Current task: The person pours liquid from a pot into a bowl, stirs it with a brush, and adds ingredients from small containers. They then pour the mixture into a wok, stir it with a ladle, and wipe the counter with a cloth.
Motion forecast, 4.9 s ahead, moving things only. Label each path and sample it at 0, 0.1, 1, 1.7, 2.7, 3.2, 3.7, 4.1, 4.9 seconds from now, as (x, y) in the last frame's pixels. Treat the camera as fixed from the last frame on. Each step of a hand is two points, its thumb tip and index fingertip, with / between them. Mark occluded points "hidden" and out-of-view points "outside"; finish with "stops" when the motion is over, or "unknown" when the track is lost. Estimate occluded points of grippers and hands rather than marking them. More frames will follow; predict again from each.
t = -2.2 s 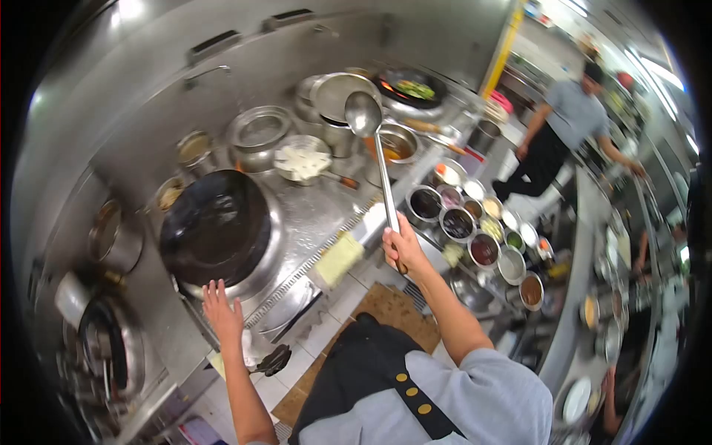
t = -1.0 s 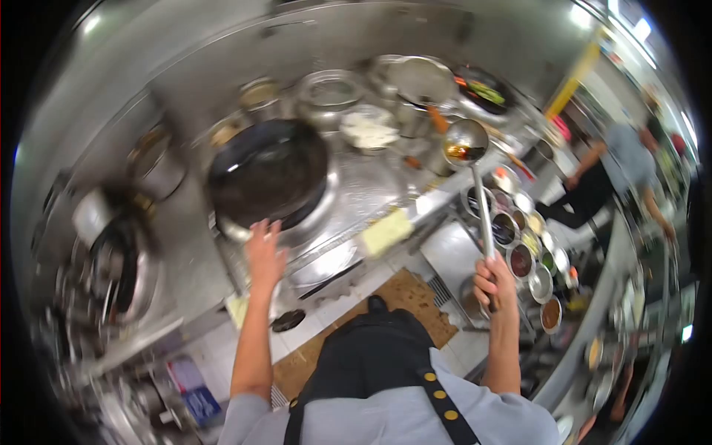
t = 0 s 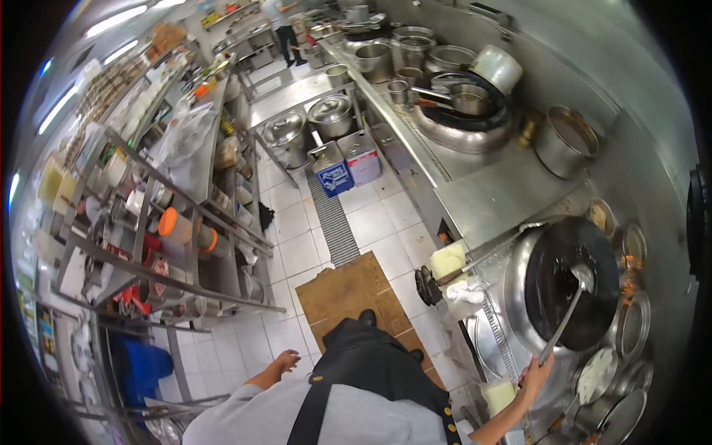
long steel ladle: (568, 314) (571, 310) (448, 100) (422, 38) (430, 30) (401, 26) (400, 23) (389, 41) (318, 74)
left hand: (300, 354)/(298, 350) (310, 353)/(309, 348) (294, 239)/(295, 235) (312, 170)/(313, 170) (313, 144)/(316, 145) (306, 141)/(307, 141) (301, 174)/(301, 178) (296, 155)/(298, 155) (267, 190)/(270, 190)
right hand: (534, 355)/(552, 346) (536, 348)/(551, 341) (440, 129)/(436, 123) (418, 53)/(420, 54) (429, 49)/(435, 40) (402, 29)/(404, 31) (405, 22)/(403, 24) (395, 40)/(391, 44) (326, 76)/(321, 79)

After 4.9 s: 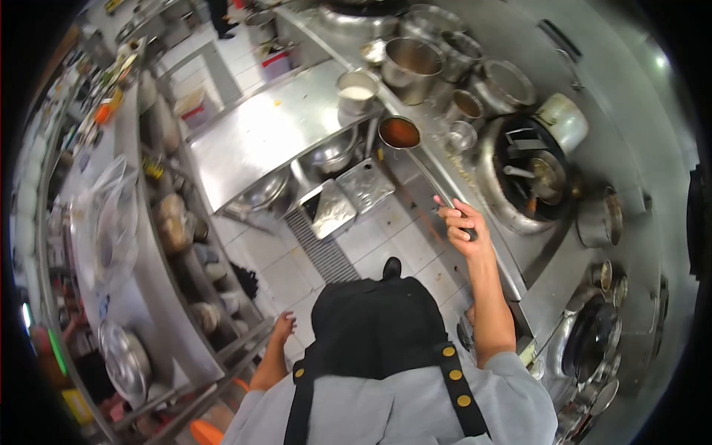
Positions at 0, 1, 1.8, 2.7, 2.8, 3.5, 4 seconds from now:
long steel ladle: (424, 172) (335, 225) (327, 214) (333, 208) (344, 211) (511, 75) (490, 53)
left hand: (294, 317)/(293, 310) (291, 371)/(286, 364) (290, 369)/(287, 363) (299, 356)/(296, 350) (300, 347)/(298, 342) (311, 288)/(309, 280) unknown
right hand: (458, 197)/(442, 197) (351, 239)/(353, 242) (331, 227)/(334, 229) (344, 241)/(345, 237) (368, 234)/(362, 233) (504, 102)/(505, 100) (488, 69)/(490, 70)

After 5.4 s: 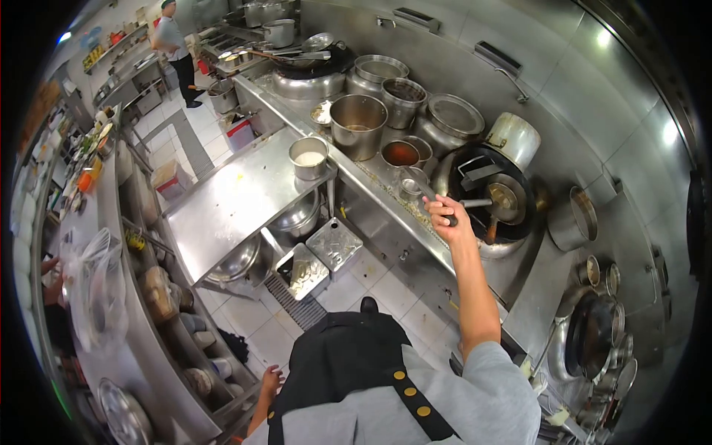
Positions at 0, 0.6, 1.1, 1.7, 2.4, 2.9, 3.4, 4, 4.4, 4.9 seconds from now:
long steel ladle: (421, 181) (340, 269) (318, 288) (309, 287) (304, 280) (303, 278) (312, 269) (443, 160) (478, 122) (441, 145)
left hand: (279, 368)/(278, 361) (273, 398)/(271, 389) (280, 423)/(275, 416) (287, 429)/(282, 422) (281, 423)/(276, 417) (283, 423)/(279, 417) (289, 411)/(286, 403) (305, 304)/(304, 299) (360, 251)/(361, 247) (355, 150)/(351, 147)
right hand: (439, 193)/(431, 195) (374, 288)/(361, 289) (345, 306)/(339, 306) (327, 300)/(329, 300) (314, 293)/(319, 293) (310, 297)/(312, 294) (337, 299)/(333, 282) (454, 214)/(448, 203) (478, 155)/(482, 147) (471, 176)/(464, 159)

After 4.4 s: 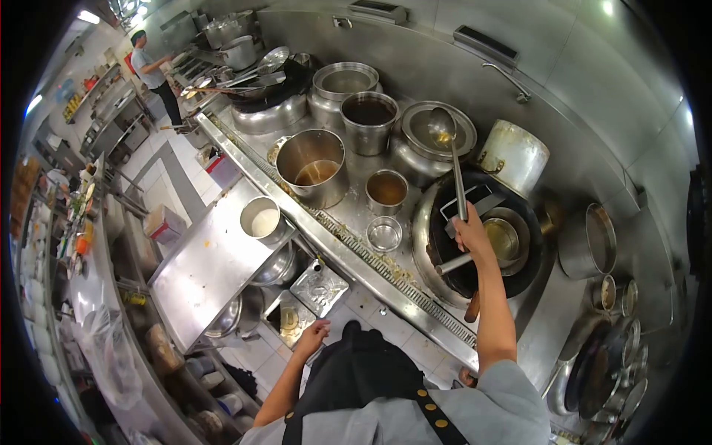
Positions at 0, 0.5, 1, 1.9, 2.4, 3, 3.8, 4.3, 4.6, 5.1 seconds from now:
long steel ladle: (455, 165) (399, 197) (438, 166) (420, 160) (415, 143) (365, 190) (375, 167) (467, 150) (453, 148) (418, 149)
open steel stockpot: (311, 167) (311, 167) (312, 165) (349, 171) (340, 175) (340, 161) (336, 138) (329, 165) (336, 171) (349, 171)
left hand: (325, 326)/(327, 320) (306, 214)/(303, 208) (286, 173)/(281, 175) (318, 162)/(313, 160) (307, 163)/(302, 159) (344, 145)/(350, 139) (319, 113)/(324, 96) (297, 157)/(291, 153) (307, 176)/(302, 174) (323, 174)/(316, 174)
right hand: (455, 218)/(462, 200) (446, 245)/(437, 219) (466, 243)/(474, 216) (450, 188)/(444, 191) (441, 221)/(451, 188) (363, 239)/(372, 214) (379, 209)/(376, 189) (456, 191)/(465, 178) (460, 166)/(461, 169) (452, 178)/(442, 178)

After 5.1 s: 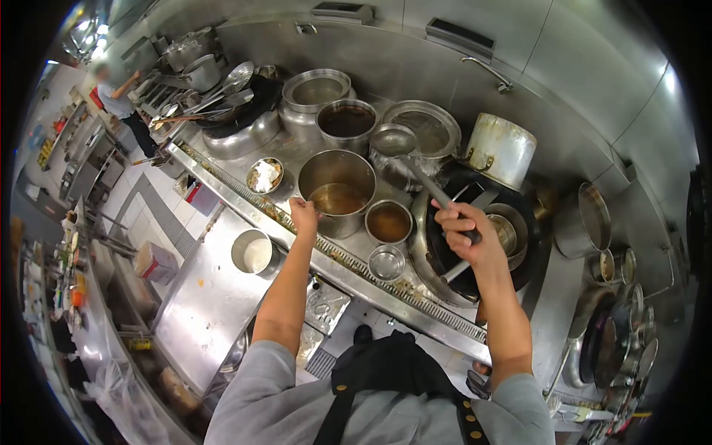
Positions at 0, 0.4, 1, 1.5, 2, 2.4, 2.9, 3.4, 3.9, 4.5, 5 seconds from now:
long steel ladle: (417, 175) (415, 185) (532, 315) (492, 353) (485, 366) (484, 360) (488, 354) stops
bamboo wok brush: hidden hidden hidden hidden hidden hidden (205, 435) (204, 432) (252, 431) (356, 325) (353, 161)
left hand: (310, 199)/(303, 199) (315, 211)/(305, 201) (319, 261)/(313, 249) (300, 393)/(297, 384) outside outside (224, 437)/(215, 436) (219, 435)/(218, 441) (276, 441)/(273, 440) (331, 412)/(323, 400) (294, 244)/(294, 241)
right hand: (455, 200)/(444, 200) (435, 259)/(444, 222) (494, 369)/(515, 358) (465, 384)/(483, 372) (458, 373)/(479, 365) (471, 381)/(470, 382) (415, 428)/(418, 420) (397, 416)/(399, 408) (302, 427)/(296, 416) (367, 355)/(376, 317) (377, 195)/(385, 172)

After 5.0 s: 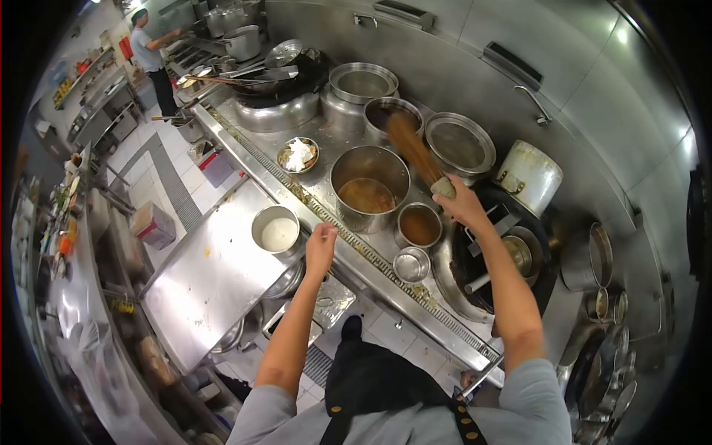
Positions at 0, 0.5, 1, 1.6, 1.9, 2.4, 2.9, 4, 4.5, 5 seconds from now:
bamboo wok brush: (421, 156) (355, 184) (369, 171) (374, 193) (367, 193) (373, 199) (394, 181) (366, 190) (380, 172) (378, 192)
left hand: (333, 228)/(331, 225) (331, 192)/(328, 196) (335, 169)/(331, 171) (342, 170)/(337, 170) (344, 165)/(340, 166) (346, 168)/(344, 168) (345, 172)/(342, 171) (338, 164)/(336, 162) (342, 169)/(339, 167) (345, 166)/(341, 166)
right hand: (436, 193)/(444, 173) (371, 185)/(367, 181) (378, 173)/(379, 173) (385, 198)/(380, 197) (377, 202)/(371, 197) (387, 207)/(387, 210) (398, 190)/(398, 192) (378, 200)/(371, 182) (387, 180)/(383, 175) (395, 198)/(396, 197)

